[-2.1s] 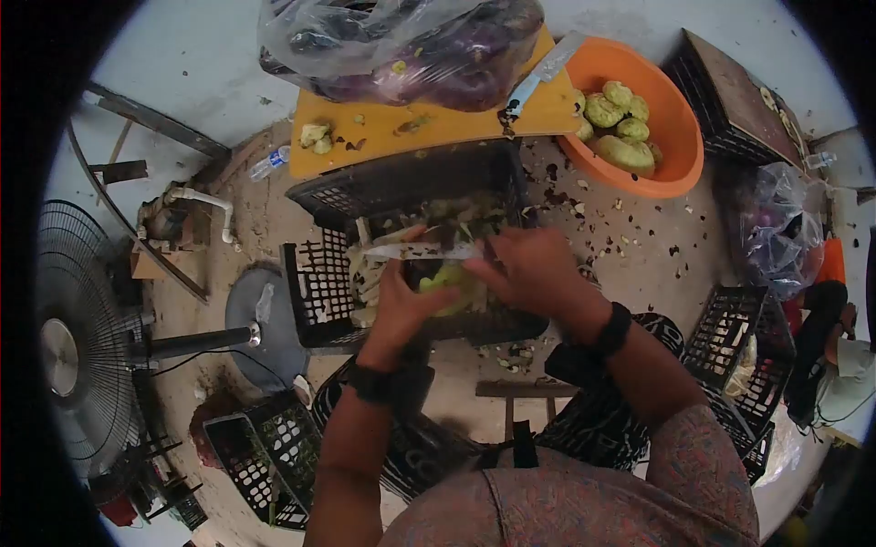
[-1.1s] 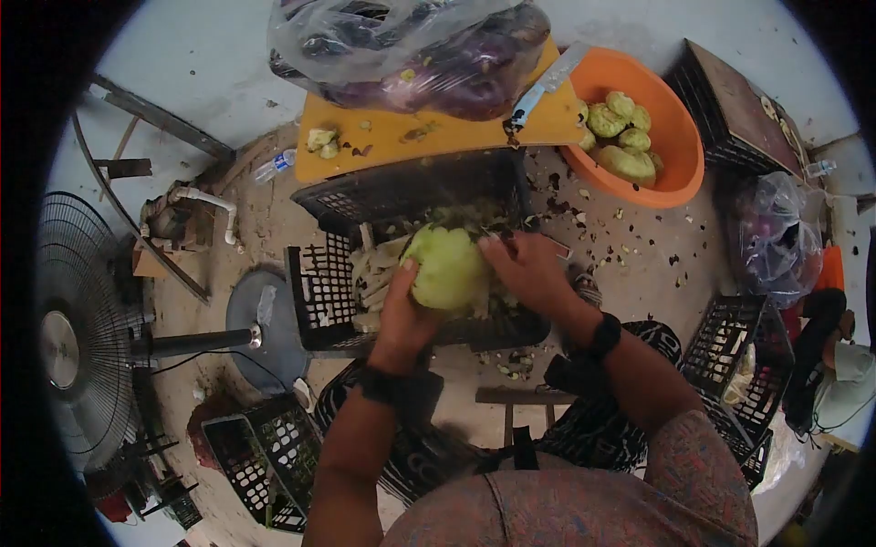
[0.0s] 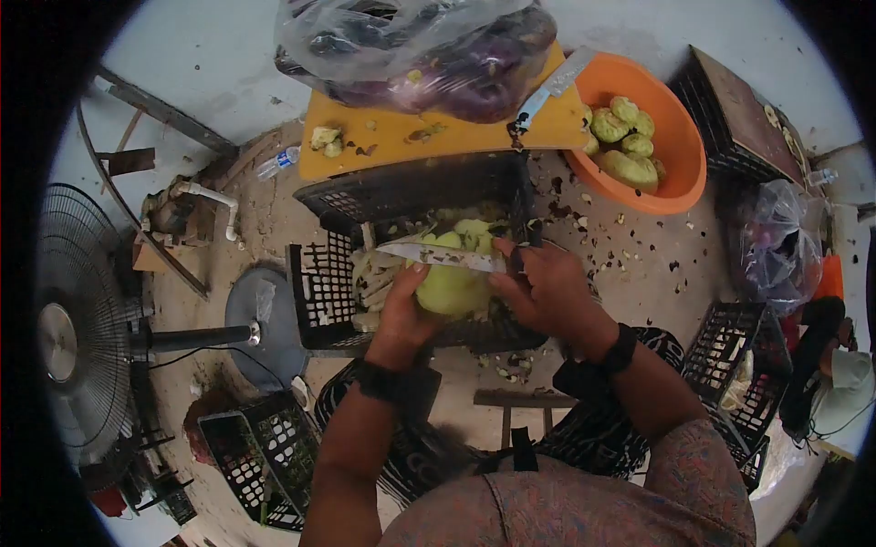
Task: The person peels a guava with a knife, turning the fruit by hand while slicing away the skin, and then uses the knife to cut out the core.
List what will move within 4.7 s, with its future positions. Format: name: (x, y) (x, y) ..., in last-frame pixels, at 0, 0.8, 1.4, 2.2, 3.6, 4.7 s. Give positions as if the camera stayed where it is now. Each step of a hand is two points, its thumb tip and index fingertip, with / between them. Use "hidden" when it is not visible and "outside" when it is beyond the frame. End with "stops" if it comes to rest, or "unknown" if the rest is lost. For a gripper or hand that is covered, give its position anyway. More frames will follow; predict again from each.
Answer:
left hand: (419, 262)/(448, 242) (412, 260)/(434, 240) (409, 265)/(434, 243) (395, 262)/(426, 240) (414, 276)/(442, 256) (433, 274)/(430, 238)
right hand: (493, 284)/(502, 248) (495, 282)/(513, 271) (494, 284)/(511, 272) (504, 284)/(522, 273) (494, 274)/(514, 263) (493, 281)/(515, 271)

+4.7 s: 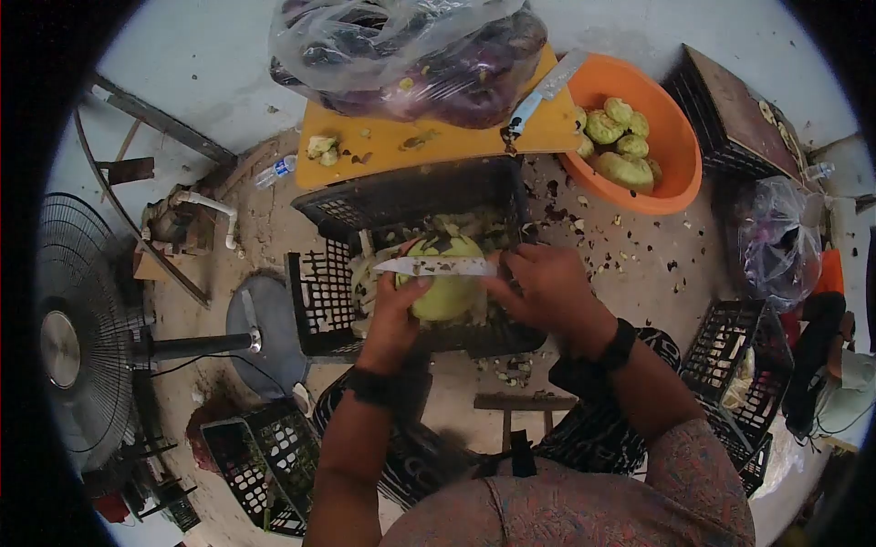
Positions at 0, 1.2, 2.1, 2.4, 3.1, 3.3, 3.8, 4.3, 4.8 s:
pointed steel paring knife: (443, 267) (447, 239) (437, 258) (441, 264) (444, 269) (442, 264) stops
left hand: (427, 279)/(424, 244) (454, 302)/(439, 253) (444, 285)/(426, 249) (445, 282)/(425, 246) (447, 283)/(424, 243) (450, 286)/(429, 246) (456, 292)/(434, 267) (420, 273)/(410, 251) (422, 277)/(419, 249)
right hand: (486, 286)/(508, 275) (481, 263)/(507, 260) (478, 279)/(497, 267) (483, 283)/(501, 272) (486, 286)/(506, 279) (485, 284)/(506, 277) (472, 277)/(500, 274) (483, 277)/(506, 270) (486, 281)/(506, 273)

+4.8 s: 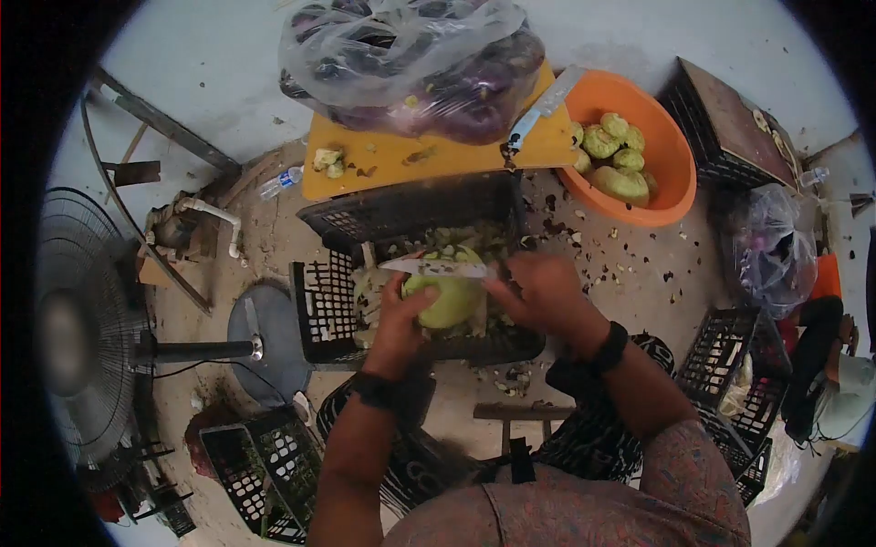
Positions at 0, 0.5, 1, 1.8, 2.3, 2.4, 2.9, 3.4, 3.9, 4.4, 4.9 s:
round pale green partly peeled fruit: (443, 287) (447, 291) (451, 294) (447, 291) (450, 292) (450, 292) (450, 296) (446, 293) (453, 291) (436, 261) (431, 266)
pointed steel paring knife: (445, 268) (448, 265) (450, 259) (447, 277) (446, 279) (446, 281) (447, 272) (442, 259) (487, 251) (437, 228) (426, 267)
left hand: (426, 284)/(422, 259) (438, 292)/(431, 256) (444, 295)/(436, 266) (441, 292)/(432, 256) (446, 297)/(437, 257) (446, 301)/(438, 257) (455, 304)/(443, 258) (465, 306)/(438, 266) (454, 307)/(427, 257) (389, 253)/(428, 233) (384, 250)/(420, 236)
right hand: (486, 289)/(505, 281) (485, 285)/(510, 278) (485, 279)/(510, 277) (486, 293)/(504, 283) (488, 290)/(512, 283) (491, 293)/(517, 286) (485, 291)/(511, 284) (478, 285)/(505, 288) (488, 249)/(506, 269) (476, 263)/(495, 267) (475, 285)/(473, 258)

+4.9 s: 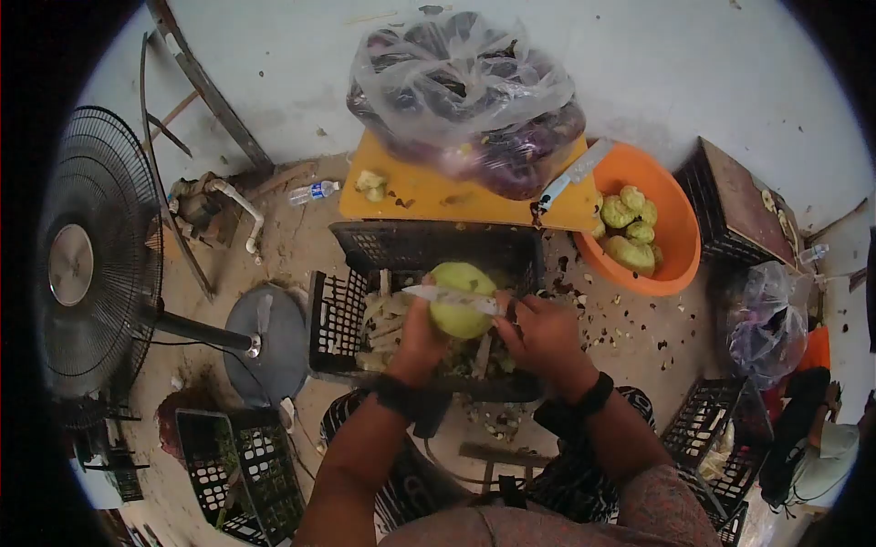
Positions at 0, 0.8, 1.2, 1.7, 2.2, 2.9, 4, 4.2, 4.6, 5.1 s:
round pale green partly peeled fruit: (461, 299) (458, 305) (467, 313) (468, 312) (466, 325) (453, 323) (446, 304) (448, 292) (439, 296) (422, 289)
pointed steel paring knife: (461, 298) (461, 310) (471, 324) (473, 315) (483, 304) (458, 244) (458, 252) (467, 242) (442, 268) (417, 308)
left hand: (423, 277)/(455, 271) (421, 277)/(452, 276) (435, 280)/(467, 281) (432, 278)/(461, 278) (435, 282)/(468, 286) (413, 302)/(456, 291) (402, 282)/(449, 276) (395, 278)/(438, 267) (391, 274)/(443, 265) (366, 272)/(425, 259)
right hand: (502, 321)/(504, 297) (496, 329)/(501, 308) (511, 341)/(517, 323) (507, 336)/(518, 317) (517, 331)/(526, 316) (473, 280)/(493, 281) (483, 295)/(486, 279) (488, 286)/(489, 269) (478, 303)/(478, 280) (459, 329)/(458, 304)

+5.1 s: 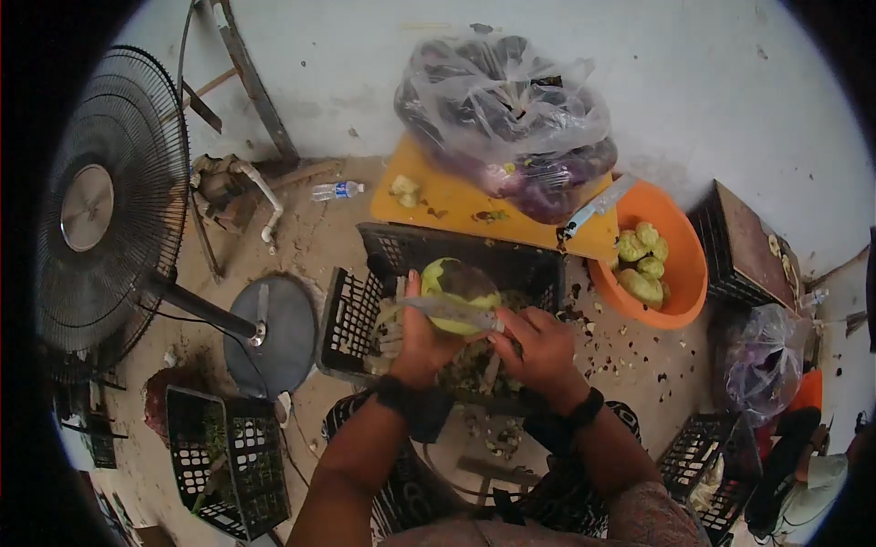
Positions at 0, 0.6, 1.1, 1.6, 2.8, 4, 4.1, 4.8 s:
pointed steel paring knife: (458, 312) (463, 309) (463, 304) (465, 297) (485, 283) (472, 294) (469, 310) (472, 300)
left hand: (407, 272)/(465, 267) (427, 275)/(477, 277) (411, 277)/(461, 268) (419, 281)/(463, 269) (412, 287)/(454, 272) (411, 278)/(461, 271) stops
right hand: (496, 336)/(500, 312) (500, 333)/(508, 314) (493, 338)/(503, 314) (494, 332)/(505, 313) (508, 321)/(516, 326) (507, 330)/(515, 320) (502, 340)/(510, 323) (500, 337)/(511, 315)

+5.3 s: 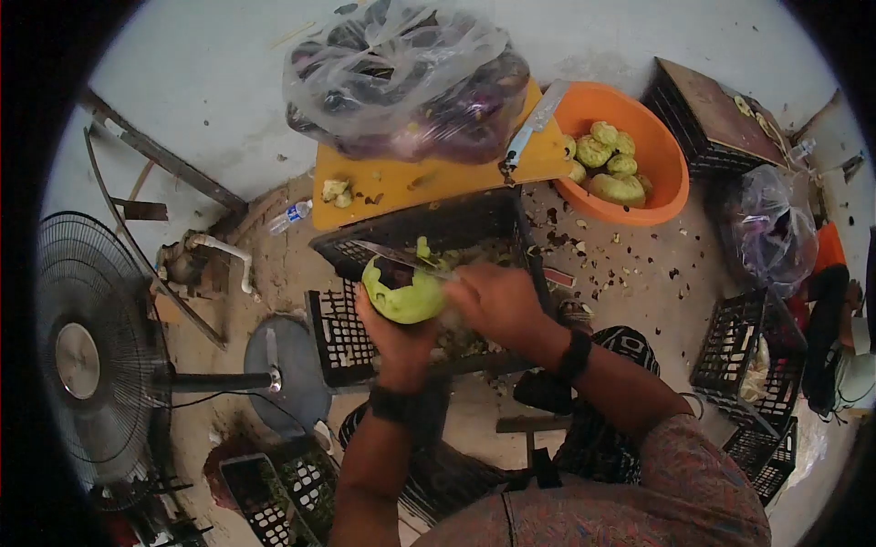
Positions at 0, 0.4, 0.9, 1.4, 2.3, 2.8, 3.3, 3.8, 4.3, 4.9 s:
round pale green partly peeled fruit: (405, 287) (419, 286) (407, 284) (411, 285) (416, 288) (432, 292) (416, 285) stops
pointed steel paring knife: (409, 260) (446, 259) (408, 290) (412, 290) (416, 287) (416, 274) (417, 291) (412, 289) (417, 279) (419, 271)
left hand: (359, 284)/(395, 254) (363, 280)/(405, 251) (352, 281)/(399, 258) (356, 280)/(407, 258) (363, 275)/(414, 258) (381, 281)/(421, 264) (361, 274)/(410, 257) stops
right hand: (447, 289)/(463, 286) (458, 266)/(472, 281) (449, 310)/(455, 289) (453, 308)/(459, 288) (453, 305)/(465, 292) (456, 295)/(471, 285) (455, 309)/(466, 289) (453, 307)/(462, 290) (450, 301)/(466, 287) (458, 294)/(473, 285)

